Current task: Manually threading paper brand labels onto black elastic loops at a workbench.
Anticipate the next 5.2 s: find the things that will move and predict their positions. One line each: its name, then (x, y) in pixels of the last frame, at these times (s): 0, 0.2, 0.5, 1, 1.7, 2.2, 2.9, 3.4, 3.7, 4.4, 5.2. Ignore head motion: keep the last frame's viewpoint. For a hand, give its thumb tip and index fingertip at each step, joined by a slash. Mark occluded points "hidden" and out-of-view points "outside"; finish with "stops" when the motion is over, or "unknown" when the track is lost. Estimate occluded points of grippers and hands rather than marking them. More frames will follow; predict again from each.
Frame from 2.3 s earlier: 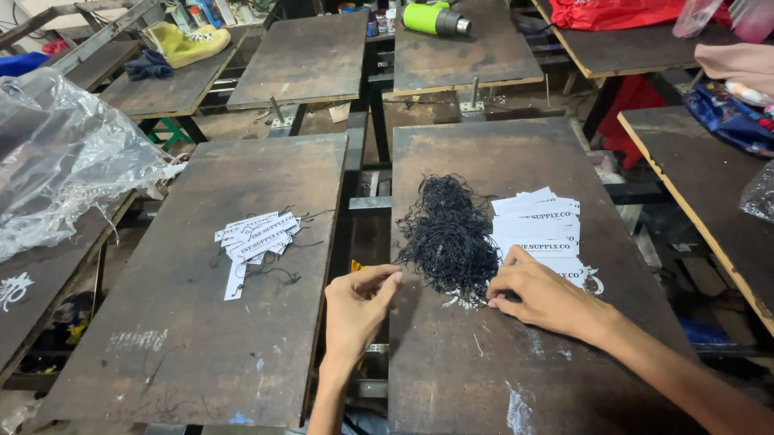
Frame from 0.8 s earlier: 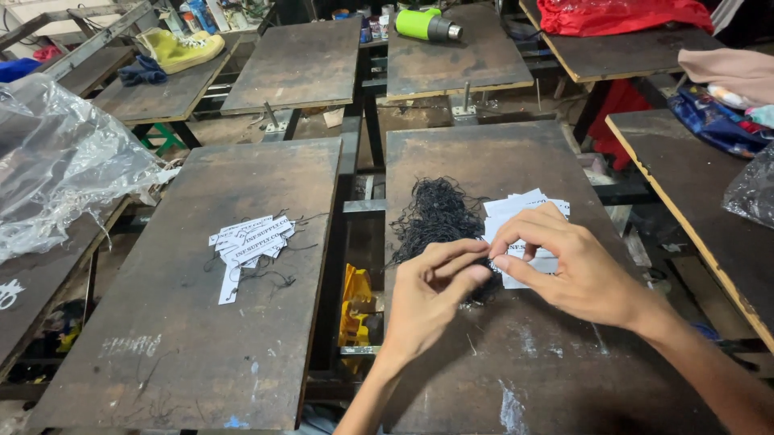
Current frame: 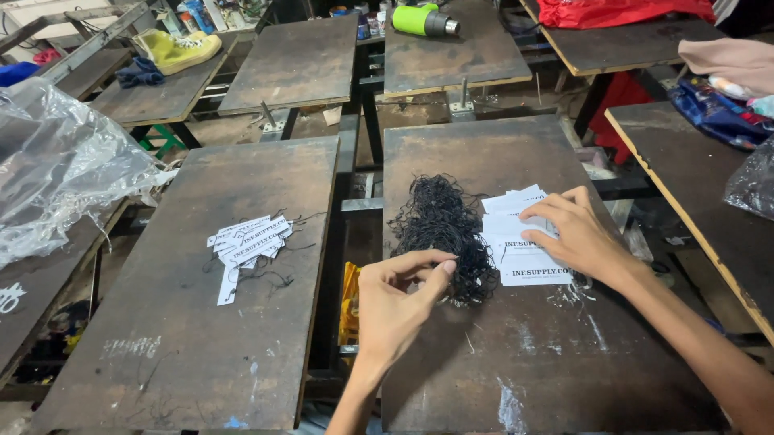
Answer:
white paper brand label: hidden (526, 228) (524, 226) (522, 230) (499, 272) (491, 278) (497, 275) (494, 275) (488, 270) (468, 262) (330, 225)
black elastic loop: (455, 266) (447, 260) (448, 266) (446, 268) (445, 269) (450, 273) (461, 275) (460, 276) (459, 269) (488, 226) (291, 240)
left hand: (454, 269)/(457, 259) (445, 267)/(447, 255) (447, 269)/(450, 260) (446, 272)/(449, 266) (446, 272)/(449, 267) (456, 272)/(459, 262) (453, 282)/(467, 269) (461, 276)/(468, 270) (457, 271)/(456, 274) (432, 269)/(434, 266) (308, 242)/(309, 241)
right hand: (529, 237)/(524, 226) (527, 236)/(525, 227) (534, 233)/(531, 223) (535, 230)/(531, 225) (510, 275)/(496, 269) (494, 269)/(480, 256) (494, 265)/(477, 256) (474, 273)/(461, 269) (472, 274)/(470, 268) (544, 202)/(537, 190) (500, 255)/(494, 254)

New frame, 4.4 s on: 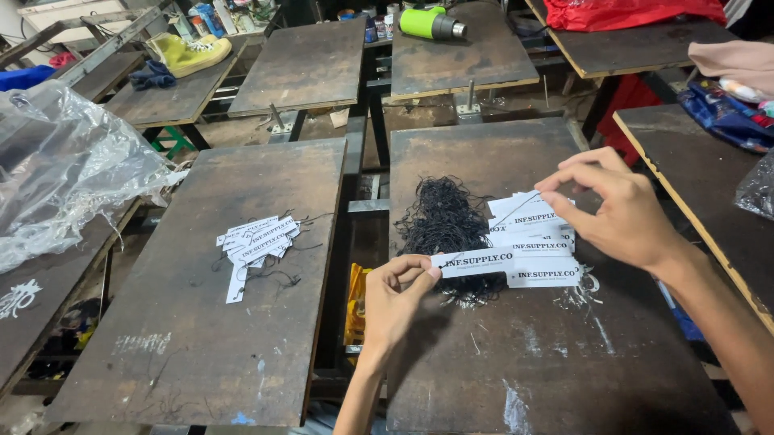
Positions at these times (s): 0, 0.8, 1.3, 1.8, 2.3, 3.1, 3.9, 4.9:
white paper brand label: (473, 262) (337, 224) (259, 229) stops
black elastic loop: (493, 227) (298, 240) (238, 244) hidden hidden hidden hidden hidden
black elastic loop: hidden hidden hidden hidden hidden (485, 247) (488, 241) (420, 224)
left hand: (437, 270)/(439, 267) (315, 242)/(316, 241) (238, 240)/(242, 243) (259, 241)/(263, 240) (379, 260)/(384, 253) (447, 273)/(456, 271) (473, 261)/(477, 253) (415, 223)/(419, 215)
right hand: (550, 204)/(543, 192) (505, 256)/(499, 255) (506, 260)/(501, 259) (512, 264)/(507, 264) (478, 299)/(477, 300) (501, 242)/(495, 243) (507, 230)/(500, 220) (505, 264)/(498, 262)

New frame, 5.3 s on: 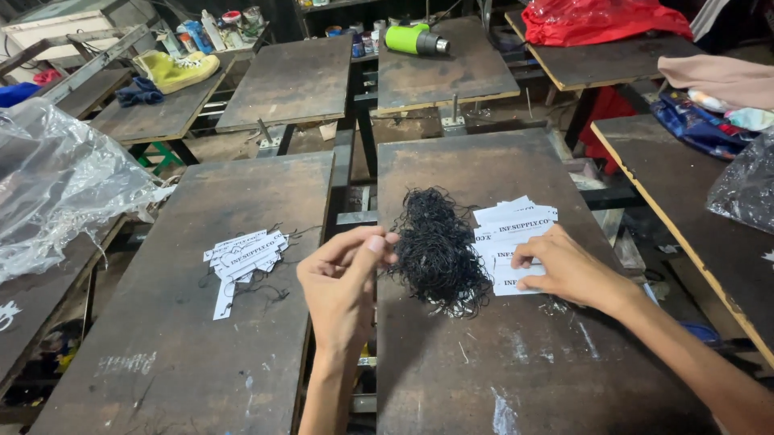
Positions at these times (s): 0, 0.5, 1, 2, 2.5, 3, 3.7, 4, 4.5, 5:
white paper brand label: (526, 265) (522, 268) (494, 271) (481, 276) (478, 272) (477, 275) (472, 276) (469, 276) (459, 273) (351, 225)
black elastic loop: (387, 242) (443, 270) (448, 274) (447, 274) (445, 273) (445, 270) (462, 239) (467, 236) (463, 239) (313, 243)
left hand: (382, 241)/(381, 228) (442, 271)/(442, 257) (447, 275)/(433, 253) (445, 279)/(433, 264) (445, 273)/(445, 271) (439, 277)/(444, 276) (434, 279)/(439, 280) (428, 277)/(435, 279) (422, 276)/(429, 278) (321, 243)/(329, 239)
right hand: (522, 287)/(519, 274) (527, 282)/(526, 274) (486, 271)/(479, 258) (469, 273)/(462, 269) (455, 273)/(445, 268) (454, 267)/(451, 268) (493, 209)/(492, 205) (505, 200)/(502, 197) (510, 207)/(507, 207) (498, 229)/(492, 228)

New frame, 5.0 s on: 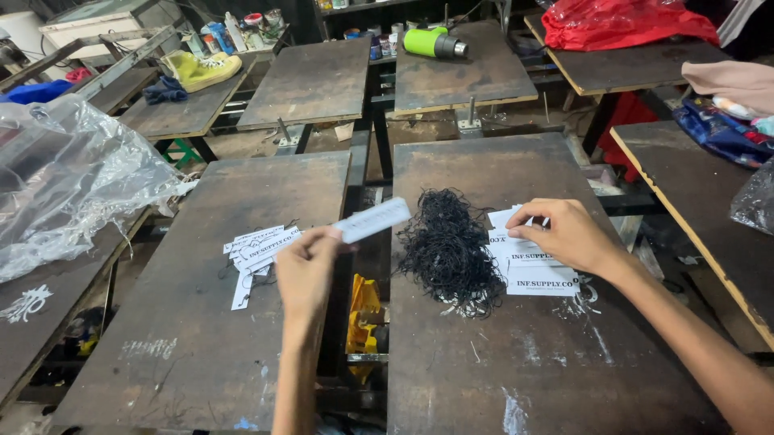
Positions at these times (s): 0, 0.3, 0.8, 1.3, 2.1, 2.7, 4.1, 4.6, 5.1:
white paper brand label: (370, 221) (268, 221) (255, 243) stops
white paper brand label: hidden hidden hidden hidden hidden (533, 256) (517, 259) (506, 272) (505, 272)
black elastic loop: (331, 238) (242, 237) hidden hidden hidden hidden hidden hidden hidden
black elastic loop: hidden hidden hidden hidden (478, 288) (465, 266) (466, 266) stops
left hand: (339, 238)/(347, 235) (241, 234)/(247, 234) (235, 249)/(224, 244) (380, 259)/(384, 256) (475, 273)/(491, 291) (463, 265)/(452, 244) (462, 269)/(438, 218) (467, 273)/(450, 219) (470, 278)/(464, 248)
right hand: (514, 231)/(508, 230) (520, 232)/(513, 229) (514, 237)/(507, 234) (494, 281)/(489, 284) (492, 298)/(482, 292) (484, 351)/(477, 351) (506, 258)/(502, 247) (490, 270)/(487, 261) (489, 269)/(483, 259)

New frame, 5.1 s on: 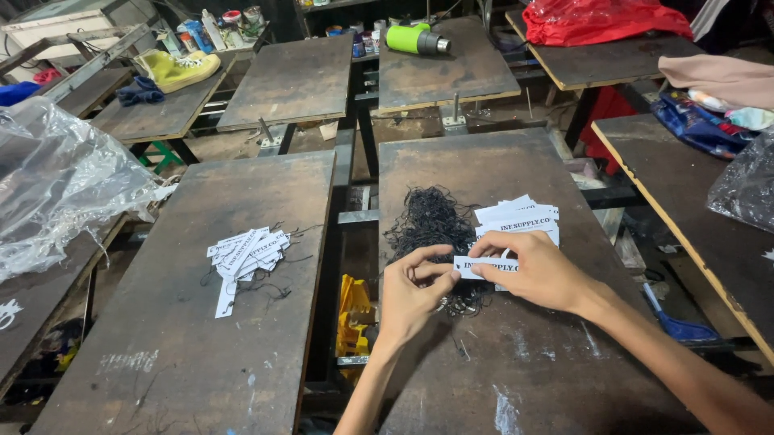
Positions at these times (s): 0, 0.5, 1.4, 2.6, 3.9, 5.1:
white paper brand label: (493, 269) (491, 266) (484, 264) (451, 251) (249, 240) (251, 240)
black elastic loop: (458, 268) (454, 263) (463, 247) (471, 233) (230, 247) hidden
left hand: (458, 277)/(452, 247) (455, 276)/(456, 264) (446, 275)/(441, 262) (416, 261)/(417, 257) (234, 236)/(232, 239) (462, 275)/(471, 299)
right hand: (477, 267)/(470, 257) (463, 265)/(455, 263) (482, 236)/(482, 238) (533, 211)/(528, 209) (489, 281)/(487, 282) (476, 290)/(479, 286)

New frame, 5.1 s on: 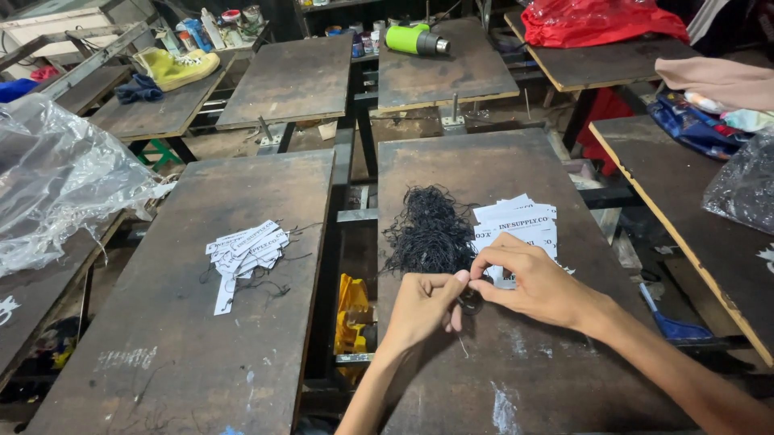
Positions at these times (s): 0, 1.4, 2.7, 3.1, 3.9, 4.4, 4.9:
white paper brand label: hidden hidden (516, 257) (513, 258) (501, 264) (504, 279) (504, 279)
black elastic loop: (468, 288) (480, 259) (451, 265) (447, 256) (437, 252) (416, 288) hidden
left hand: (461, 272)/(471, 295) (479, 276)/(479, 259) (453, 258)/(454, 255) (448, 251)/(452, 248) (436, 247)/(440, 245) (421, 287)/(421, 287) (442, 306)/(427, 319)
right hand: (476, 286)/(479, 282) (491, 266)/(486, 260) (515, 271)/(518, 265) (503, 256)/(503, 248) (484, 261)/(484, 256) (490, 277)/(487, 274) (487, 278)/(488, 276)

